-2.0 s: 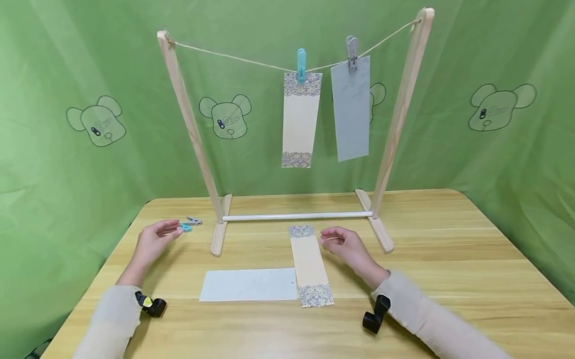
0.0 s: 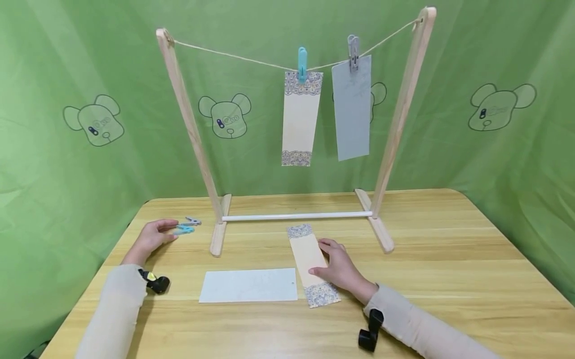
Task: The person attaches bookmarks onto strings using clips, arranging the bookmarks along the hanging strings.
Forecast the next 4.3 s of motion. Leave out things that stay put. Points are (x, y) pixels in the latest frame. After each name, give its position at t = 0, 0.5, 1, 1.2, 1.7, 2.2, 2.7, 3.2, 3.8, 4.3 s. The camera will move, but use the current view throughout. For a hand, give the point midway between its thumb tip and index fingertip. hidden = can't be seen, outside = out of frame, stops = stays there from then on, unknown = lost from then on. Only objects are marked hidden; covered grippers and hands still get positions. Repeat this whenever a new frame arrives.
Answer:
cream bookmark with patterned ends: (312, 264) (309, 262) (309, 259) (310, 256) (309, 252) (296, 232) (280, 207) (273, 181) (267, 156) (263, 143)
teal clothespin: (184, 230) (187, 230) (181, 226) (181, 221) (181, 204) (191, 187) (201, 165) (212, 142) (226, 107) (238, 67)
left hand: (193, 228) (196, 229) (190, 219) (188, 214) (190, 199) (200, 181) (212, 156) (227, 129) (243, 93) (253, 50)
right hand: (328, 254) (327, 254) (328, 250) (330, 247) (330, 236) (319, 222) (307, 200) (303, 176) (296, 153) (292, 142)

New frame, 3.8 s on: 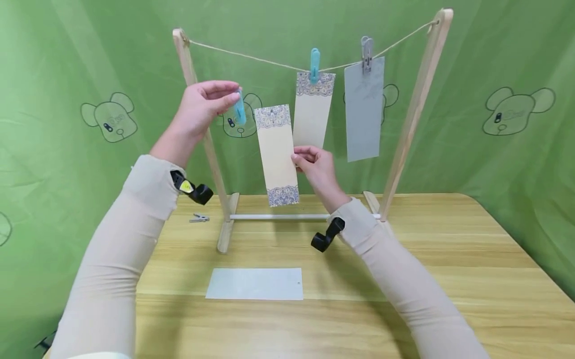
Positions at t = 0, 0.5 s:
cream bookmark with patterned ends: (277, 156) (273, 143)
teal clothespin: (239, 107) (252, 67)
left hand: (255, 93) (267, 51)
right hand: (306, 154) (302, 143)

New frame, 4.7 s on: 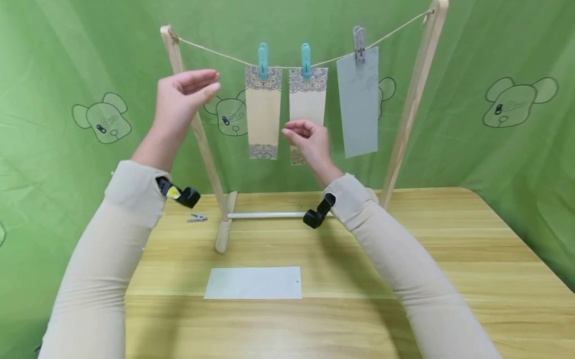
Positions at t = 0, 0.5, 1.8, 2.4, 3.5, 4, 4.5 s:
left hand: (233, 82) (204, 150) (202, 207) (209, 211) stops
right hand: (299, 130) (307, 159) (291, 254) (292, 267) (294, 280) stops

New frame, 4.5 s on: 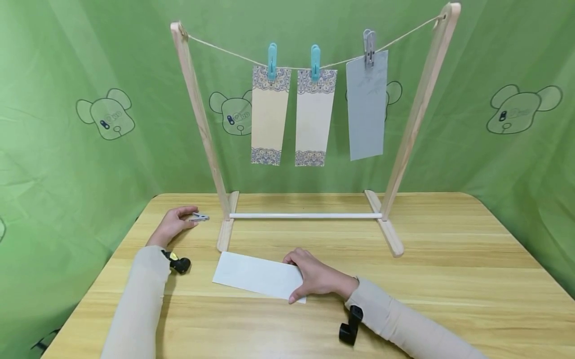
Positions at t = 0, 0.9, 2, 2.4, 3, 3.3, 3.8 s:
plain pale gray bookmark: (259, 276) (260, 268) (266, 227) (263, 213) (263, 221) (263, 221) (253, 194)
gray clothespin: (199, 217) (197, 213) (186, 166) (183, 146) (187, 120) (195, 89) (211, 35)
left hand: (213, 214) (210, 209) (201, 158) (200, 134) (205, 108) (211, 80) (231, 25)
right hand: (299, 282) (303, 255) (282, 198) (274, 184) (276, 208) (278, 221) (270, 197)

